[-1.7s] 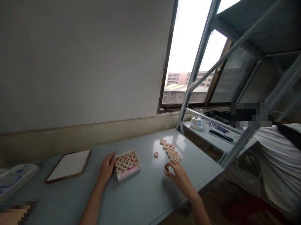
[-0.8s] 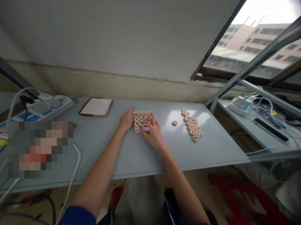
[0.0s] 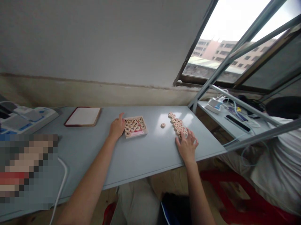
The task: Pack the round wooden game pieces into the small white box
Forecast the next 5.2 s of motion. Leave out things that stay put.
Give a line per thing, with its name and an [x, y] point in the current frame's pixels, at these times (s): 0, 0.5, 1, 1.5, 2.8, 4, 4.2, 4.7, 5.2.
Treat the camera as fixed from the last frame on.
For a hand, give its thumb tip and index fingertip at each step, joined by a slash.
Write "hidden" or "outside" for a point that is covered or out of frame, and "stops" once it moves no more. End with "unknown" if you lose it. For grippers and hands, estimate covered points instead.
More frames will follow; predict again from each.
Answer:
round wooden game piece: [180, 137] [173, 143] [138, 134] [136, 134] hidden hidden hidden hidden hidden
round wooden game piece: hidden [180, 134] [180, 134] [180, 134] [175, 140] [142, 132] [141, 132] hidden hidden
round wooden game piece: hidden hidden hidden hidden hidden [175, 133] [175, 133] [177, 134] [168, 140]
left hand: [124, 120]/[124, 114] [124, 121]/[126, 119] stops
right hand: [179, 137]/[181, 132] [172, 142]/[172, 138] [141, 135]/[140, 128] [142, 135]/[141, 132] [175, 137]/[176, 136] [144, 132]/[143, 131] [142, 132]/[140, 130] [177, 138]/[179, 131] [168, 140]/[169, 139]

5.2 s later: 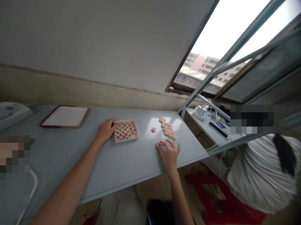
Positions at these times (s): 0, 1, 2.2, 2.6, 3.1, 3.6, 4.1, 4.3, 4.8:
round wooden game piece: [158, 144] [133, 136] hidden hidden hidden hidden hidden hidden hidden
round wooden game piece: [153, 130] [153, 130] [136, 121] [127, 122] hidden hidden hidden hidden hidden
round wooden game piece: hidden hidden hidden hidden [156, 120] [156, 121] [153, 123] [146, 120] [126, 122]
right hand: [158, 144]/[159, 143] [135, 138]/[133, 135] [136, 123]/[134, 118] [128, 120]/[125, 115] [156, 121]/[155, 119] [159, 121]/[156, 120] [154, 122]/[155, 119] [145, 121]/[144, 118] [127, 124]/[126, 116]

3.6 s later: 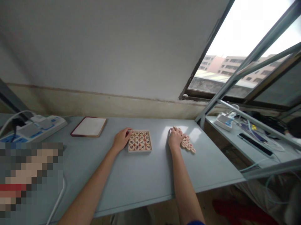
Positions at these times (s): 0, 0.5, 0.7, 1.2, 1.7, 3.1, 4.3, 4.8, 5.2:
round wooden game piece: [171, 130] [168, 131] [160, 129] [140, 130] [141, 131] [141, 131] hidden hidden hidden
round wooden game piece: hidden hidden [172, 127] [172, 127] [172, 127] [172, 127] [172, 127] [167, 128] [157, 128]
right hand: [174, 130]/[171, 128] [169, 130]/[170, 128] [159, 129]/[158, 126] [141, 133]/[140, 124] [142, 132]/[140, 126] [141, 132]/[142, 125] [154, 128]/[151, 125] [171, 128]/[169, 127] [158, 129]/[157, 128]

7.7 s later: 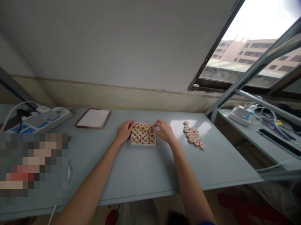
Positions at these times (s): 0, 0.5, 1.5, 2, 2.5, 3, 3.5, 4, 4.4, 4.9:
round wooden game piece: [185, 122] [185, 122] [185, 122] [185, 122] [185, 122] [185, 122] [185, 122] [179, 123] [175, 124] [153, 125]
right hand: [154, 127]/[153, 128] [149, 129]/[150, 126] [150, 126]/[149, 125] [151, 123]/[149, 122] [145, 125]/[143, 122] [147, 124]/[145, 121] [155, 122]/[152, 118] [179, 124]/[179, 121] [174, 123]/[174, 120] [154, 125]/[153, 122]

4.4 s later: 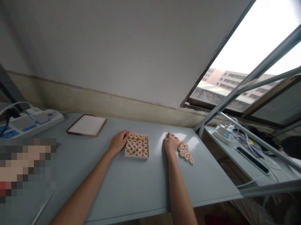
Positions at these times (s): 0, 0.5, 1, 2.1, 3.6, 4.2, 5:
round wooden game piece: [167, 137] [148, 137] [146, 138] hidden hidden hidden hidden
round wooden game piece: hidden [178, 142] [178, 142] [164, 138] [134, 141] hidden hidden
left hand: [128, 134]/[130, 133] [128, 134]/[131, 133] [128, 134]/[131, 133] [123, 130]/[117, 138] [127, 139]/[124, 145] [128, 138]/[125, 143] [132, 150]/[127, 160]
right hand: [167, 136]/[167, 133] [148, 137]/[148, 134] [146, 140]/[147, 136] [166, 138]/[165, 140] [132, 143]/[133, 142] [168, 141]/[171, 138] [163, 141]/[163, 139]

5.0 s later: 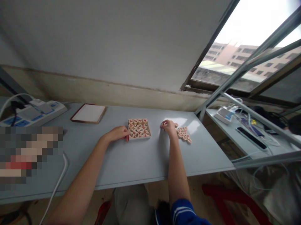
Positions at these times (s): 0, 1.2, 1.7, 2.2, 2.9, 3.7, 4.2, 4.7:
small white box: [139, 129] [142, 125] stops
round wooden game piece: [162, 126] [144, 123] [145, 122] hidden hidden hidden hidden hidden
round wooden game piece: [176, 125] [176, 125] [176, 125] [166, 123] [151, 120] [148, 122] hidden hidden
left hand: [131, 133]/[127, 142] [135, 128]/[133, 134] [135, 128]/[132, 134] [135, 128]/[132, 134] [135, 127]/[132, 134] stops
right hand: [162, 125]/[162, 124] [147, 124]/[142, 120] [146, 123]/[143, 120] [171, 124]/[171, 121] [152, 120]/[151, 116] [147, 122]/[145, 119] [165, 119]/[165, 111] [175, 125]/[171, 121]

